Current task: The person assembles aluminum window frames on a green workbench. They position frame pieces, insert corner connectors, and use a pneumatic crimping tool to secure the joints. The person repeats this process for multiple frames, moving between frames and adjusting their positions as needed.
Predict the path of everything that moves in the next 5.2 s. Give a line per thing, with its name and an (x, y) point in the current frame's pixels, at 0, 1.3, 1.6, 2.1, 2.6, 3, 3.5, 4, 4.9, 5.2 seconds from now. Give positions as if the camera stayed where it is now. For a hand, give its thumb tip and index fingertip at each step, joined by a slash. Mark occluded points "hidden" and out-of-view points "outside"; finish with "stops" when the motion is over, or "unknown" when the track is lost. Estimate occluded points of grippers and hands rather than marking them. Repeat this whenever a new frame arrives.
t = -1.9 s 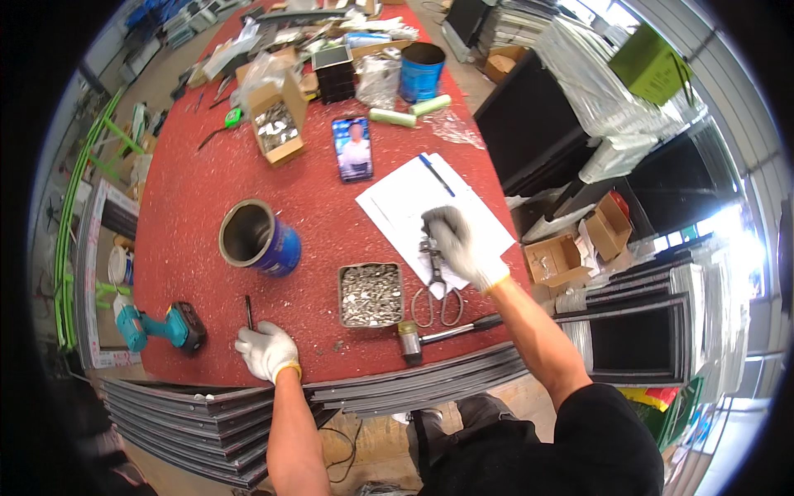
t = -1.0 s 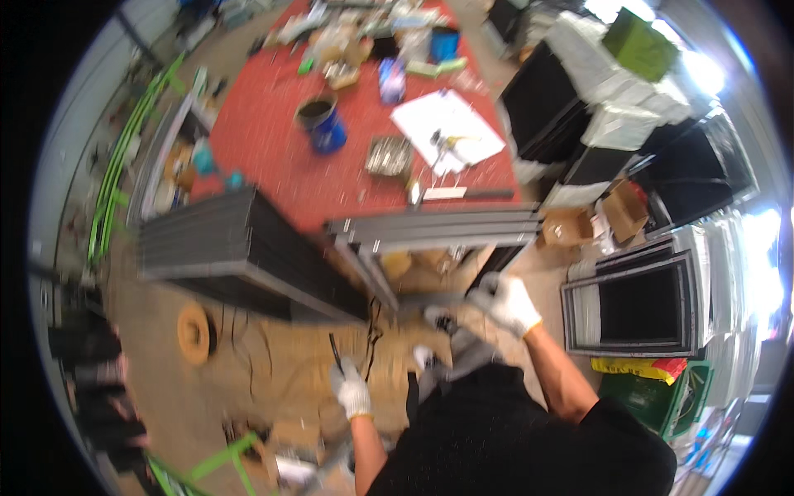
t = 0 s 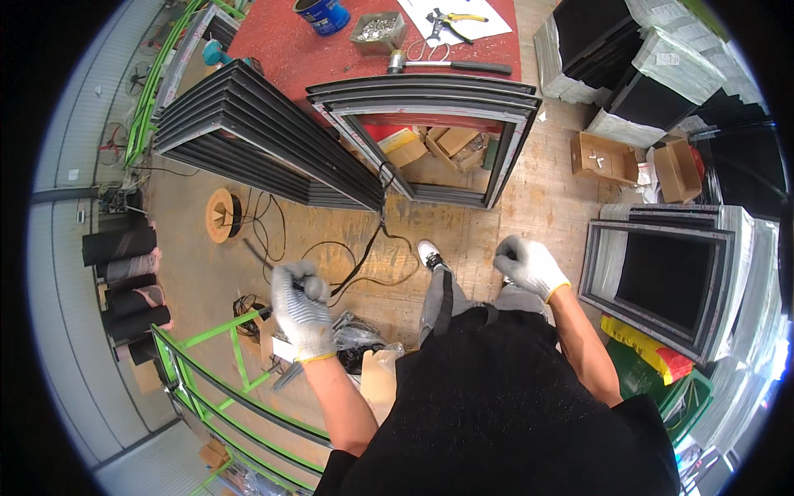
long black rubber seal strip: (275, 270) (379, 311) (423, 307) (438, 285) (390, 291) (370, 286) (366, 318) (384, 348) (348, 356) (323, 369)
aluminum window frame with printed tape: (654, 281) (654, 281) (654, 281) (654, 281) (654, 281) (654, 276) (594, 269) (423, 302) (183, 363) (244, 408)
left hand: (274, 267)/(294, 272) (354, 323)/(373, 325) (358, 288)/(366, 306) (234, 295)/(237, 302) (268, 275)/(276, 260) (264, 288)/(278, 286) (286, 323)/(295, 315) (334, 345)/(350, 343) (304, 366)/(308, 361) (332, 388)/(344, 379)
right hand: (499, 260)/(502, 256) (420, 331)/(419, 323) (476, 313)/(479, 306) (559, 270)/(560, 272) (658, 273)/(667, 265) (693, 292)/(701, 290) (623, 296)/(624, 283) (445, 339)/(399, 302) (207, 273)/(189, 253) (246, 307)/(239, 303)

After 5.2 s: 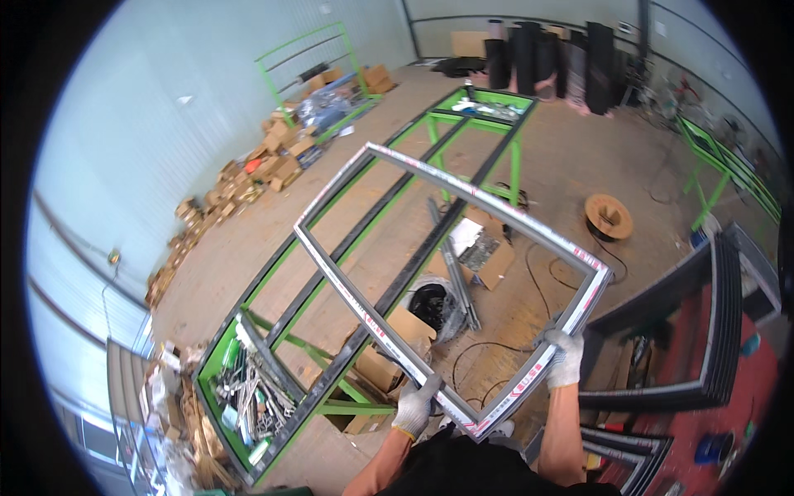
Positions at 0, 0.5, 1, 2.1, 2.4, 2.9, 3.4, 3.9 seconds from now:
yellow and black cutting pliers: outside outside outside outside outside (555, 444) (476, 364) (516, 318)
long black rubber seal strip: (457, 370) (368, 418) (464, 408) (502, 420) (435, 389) (400, 382) (395, 398) (462, 391)
aluminum window frame with printed tape: (453, 275) (376, 300) (400, 302) (400, 302) (377, 300) (366, 309) (345, 313) (370, 316)
left hand: (436, 374)/(437, 381) (351, 399)/(364, 406) (458, 404)/(462, 407) (510, 390)/(503, 382) (439, 354)/(410, 349) (409, 393)/(389, 399) (400, 398)/(401, 385) (421, 422)/(420, 419)
right hand: (550, 334)/(555, 317) (466, 319)/(464, 321) (490, 390)/(490, 382) unknown

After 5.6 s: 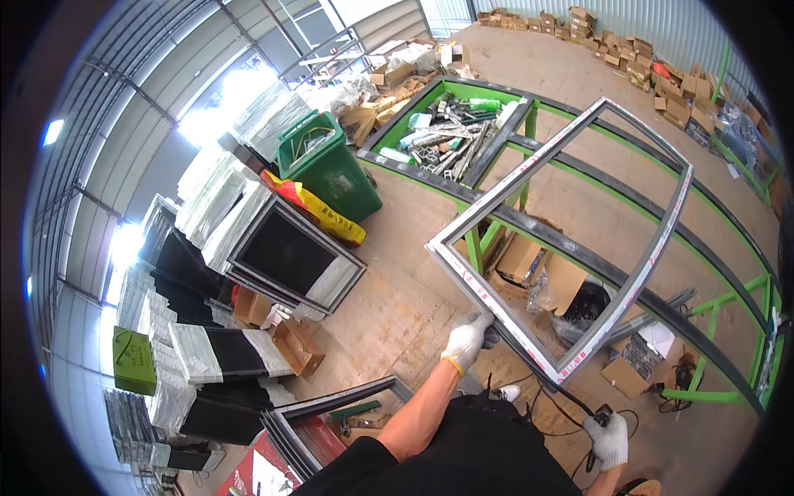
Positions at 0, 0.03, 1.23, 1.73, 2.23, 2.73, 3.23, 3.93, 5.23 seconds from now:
yellow and black cutting pliers: (600, 424) (603, 423) (543, 413) (541, 409) (488, 406) (571, 277) (568, 273) (553, 337) (503, 305)
long black rubber seal strip: (546, 378) (547, 378) (533, 365) (531, 367) (460, 305) (451, 281) (434, 292) (472, 280) (491, 270)
aluminum window frame with printed tape: (573, 229) (574, 228) (581, 253) (582, 252) (558, 207) (539, 182) (564, 189) (622, 236) (603, 218)
left hand: (489, 312)/(495, 319) (491, 313)/(497, 321) (504, 332)/(501, 335) (501, 334)/(499, 335) (444, 251)/(444, 256) (442, 268)/(453, 274) (429, 268)/(436, 277) (473, 259)/(477, 270) (475, 275)/(481, 274)
right hand: (588, 422)/(591, 425) (590, 420)/(593, 423) (564, 393)/(561, 397) (568, 400)/(560, 399) (472, 395)/(482, 394) (556, 272)/(565, 257) (566, 275)/(568, 253) (542, 335)/(536, 316) (508, 315)/(505, 288)

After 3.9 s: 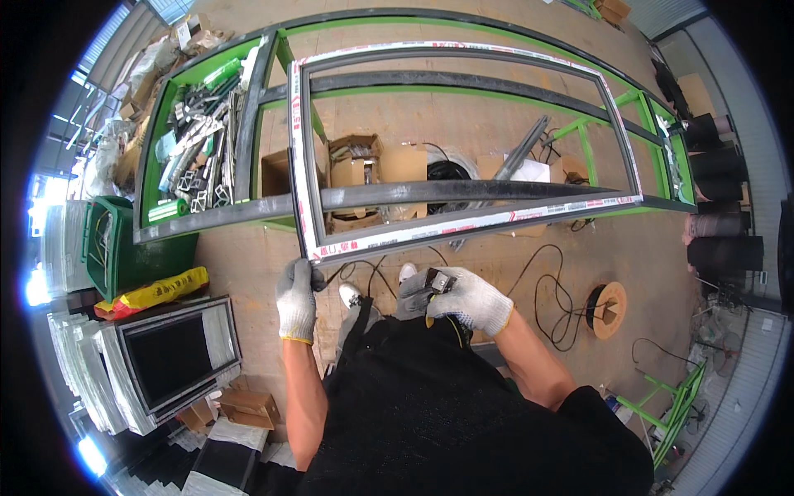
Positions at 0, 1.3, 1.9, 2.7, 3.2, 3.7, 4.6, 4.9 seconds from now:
yellow and black cutting pliers: (439, 291) (359, 280) (356, 285) (370, 214) (366, 221) (315, 251) stops
long black rubber seal strip: (320, 283) (330, 263) (329, 264) (337, 272) (331, 259) (338, 256) stops
aluminum window frame with printed tape: (459, 143) (426, 136) (426, 136) (421, 143) (424, 140) (427, 133) stops
left hand: (305, 263)/(317, 267) (319, 283)/(323, 271) (319, 275)/(327, 271) (348, 272)/(356, 272) (342, 255)/(352, 259) (350, 252)/(357, 258) stops
right hand: (429, 310)/(408, 289) (379, 295)/(356, 267) (371, 300)/(364, 287) (372, 231)/(366, 210) (374, 231)/(372, 217) (323, 249)/(312, 246) (329, 248)/(319, 240) (329, 251)/(320, 243)

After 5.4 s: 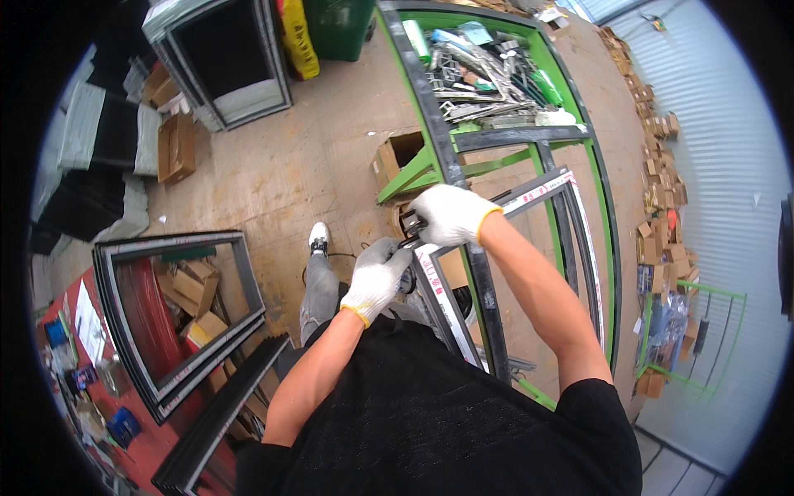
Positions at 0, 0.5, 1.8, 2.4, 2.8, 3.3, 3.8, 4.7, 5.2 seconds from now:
yellow and black cutting pliers: (413, 224) (415, 310) (424, 412) (382, 341) (376, 339) (380, 346) (423, 400) (432, 438) (428, 423)
long black rubber seal strip: (408, 243) (395, 235) (395, 301) (376, 260) (373, 260) (412, 333) (431, 366) (433, 389) (431, 382)
aluminum window frame with printed tape: (519, 288) (519, 288) (489, 299) (483, 272) (464, 271) (495, 306) (496, 313) (494, 330) (498, 327)
left hand: (406, 252)/(404, 254) (389, 249)/(382, 246) (331, 133)/(335, 137) (355, 136)/(345, 145) (378, 115)/(376, 123) (438, 332)/(453, 331) (418, 330)/(431, 318) (410, 301)/(422, 289) (410, 314)/(425, 299)
right hand: (428, 230)/(425, 219) (421, 315)/(414, 303) (448, 407)/(444, 408) (416, 346)/(415, 345) (415, 344)/(413, 343) (409, 344)/(406, 341) (441, 398)/(438, 396) (455, 442)/(443, 435) (448, 424)/(441, 420)

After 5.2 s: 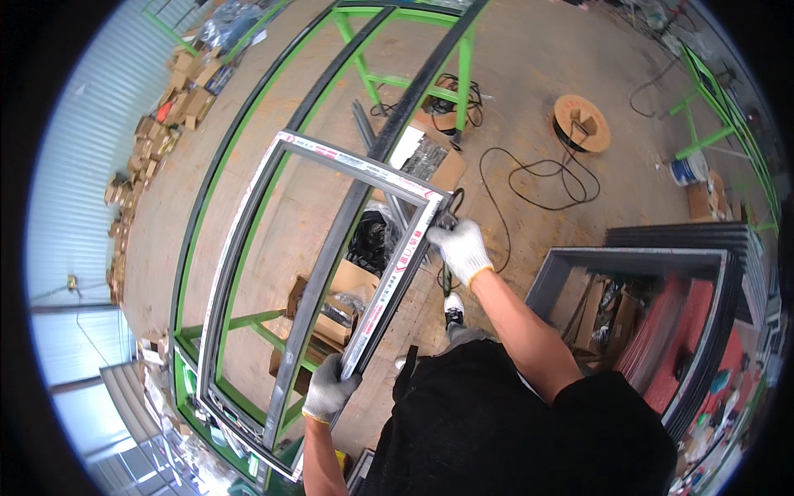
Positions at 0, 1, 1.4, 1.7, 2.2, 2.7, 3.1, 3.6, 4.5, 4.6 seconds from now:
yellow and black cutting pliers: (447, 248) (495, 232) (457, 338) (456, 363) (462, 388) (447, 397) (421, 407) (400, 418) (404, 417) (407, 419)
long black rubber seal strip: (399, 298) (411, 301) (419, 361) (364, 388) (360, 397) (365, 421) (373, 418) (374, 424) (373, 417) (373, 417)
aluminum window frame with printed tape: (310, 298) (295, 274) (304, 255) (311, 254) (324, 274) (322, 289) stops
left hand: (359, 377)/(347, 362) (338, 338)/(356, 334) (387, 356)/(398, 348) (367, 393)/(382, 385) (364, 400)/(379, 402) (372, 434)/(379, 423) (383, 436)/(384, 424) (381, 440)/(380, 429) (376, 429)/(380, 422) (376, 428)/(379, 424)
right hand: (431, 230)/(435, 234) (456, 224)/(468, 218) (439, 355)/(442, 346) (432, 375)/(440, 370) (454, 402)/(447, 391) (469, 411)/(437, 398) (440, 409)/(414, 405) (419, 418)/(395, 413) (422, 420)/(416, 414) (427, 424)/(427, 419)

